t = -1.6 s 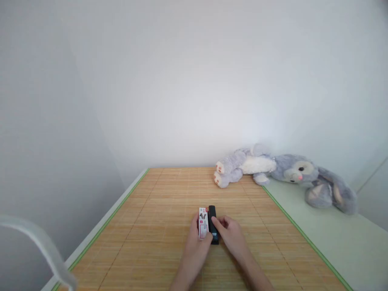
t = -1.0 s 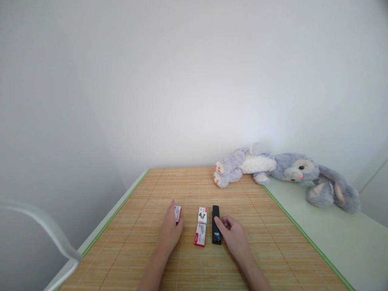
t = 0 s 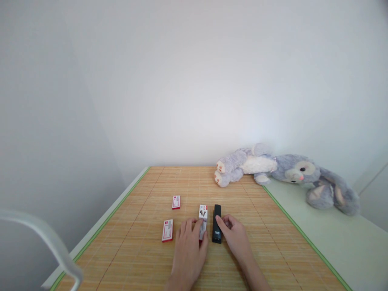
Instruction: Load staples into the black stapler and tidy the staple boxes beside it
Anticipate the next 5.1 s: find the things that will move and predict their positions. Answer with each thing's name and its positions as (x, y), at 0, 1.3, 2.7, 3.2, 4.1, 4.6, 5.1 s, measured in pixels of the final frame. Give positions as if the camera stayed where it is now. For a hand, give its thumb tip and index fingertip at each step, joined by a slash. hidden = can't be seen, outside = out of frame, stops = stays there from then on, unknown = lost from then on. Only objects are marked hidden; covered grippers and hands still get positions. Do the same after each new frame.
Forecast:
red and grey staple box: (202, 230) (213, 258) (205, 247) (202, 246) (205, 245) (208, 246) (209, 247)
left hand: (204, 233)/(205, 221) (205, 251)/(202, 231) (201, 254)/(196, 229) (200, 255)/(197, 231) (194, 253)/(199, 244) (205, 252)/(207, 235) (209, 244)/(208, 233)
right hand: (218, 216)/(223, 229) (236, 221)/(233, 213) (208, 231)/(207, 230) (199, 225)/(198, 228) (213, 245)/(210, 243) (217, 248)/(212, 237) (241, 227)/(238, 221)

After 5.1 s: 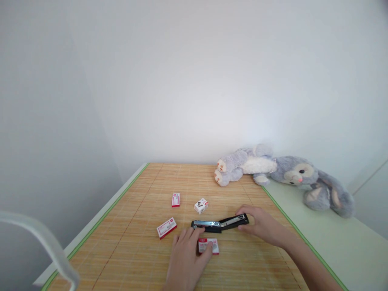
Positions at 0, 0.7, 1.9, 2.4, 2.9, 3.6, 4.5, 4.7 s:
black stapler: (217, 226) (206, 222) (218, 220) (218, 220) (217, 220) (210, 222) (207, 213) (204, 214)
red and white staple box: (176, 200) (176, 200) (176, 200) (176, 200) (176, 203) (177, 209) (183, 204) (183, 204)
red and grey staple box: (209, 246) (206, 248) (181, 221) (180, 220) (192, 221) (181, 226) (191, 219) (191, 220)
small white box with black picture: (201, 205) (201, 205) (201, 205) (201, 205) (201, 206) (188, 210) (191, 204) (191, 205)
left hand: (209, 243)/(208, 232) (207, 254)/(204, 244) (181, 222)/(180, 216) (179, 222)/(178, 207) (190, 225)/(195, 203) (181, 230)/(183, 215) (192, 222)/(191, 206) (192, 222)/(191, 208)
right hand: (241, 227)/(238, 221) (207, 226)/(206, 220) (218, 222)/(216, 215) (219, 222)/(216, 215) (218, 223)/(216, 215) (208, 235)/(209, 229) (204, 225)/(206, 220) (202, 228)/(204, 222)

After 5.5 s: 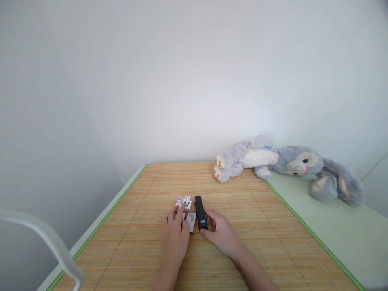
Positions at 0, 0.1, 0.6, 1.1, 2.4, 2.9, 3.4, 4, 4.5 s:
black stapler: (201, 213) (201, 213) (201, 212) (201, 212) (184, 217) (160, 215) stops
red and white staple box: (179, 203) (179, 204) (178, 203) (178, 203) (169, 207) (148, 207) stops
red and white staple box: (182, 217) (181, 217) (180, 216) (180, 216) hidden hidden hidden hidden (140, 225)
small white box with black picture: (187, 203) (187, 204) (186, 203) (187, 203) (176, 207) (155, 206) stops
left hand: (182, 220)/(185, 205) (180, 220)/(185, 205) (181, 219)/(184, 206) (180, 218)/(182, 204) (175, 224)/(180, 212) (151, 221)/(157, 210) (152, 219)/(158, 208) (150, 219)/(155, 206) (203, 224)/(204, 209)
right hand: (204, 231)/(203, 221) (204, 231)/(203, 221) (204, 232)/(203, 221) (204, 232)/(202, 220) (189, 237)/(188, 230) (162, 234)/(163, 220) (162, 235)/(164, 221) (163, 236)/(164, 218) (217, 222)/(217, 202)

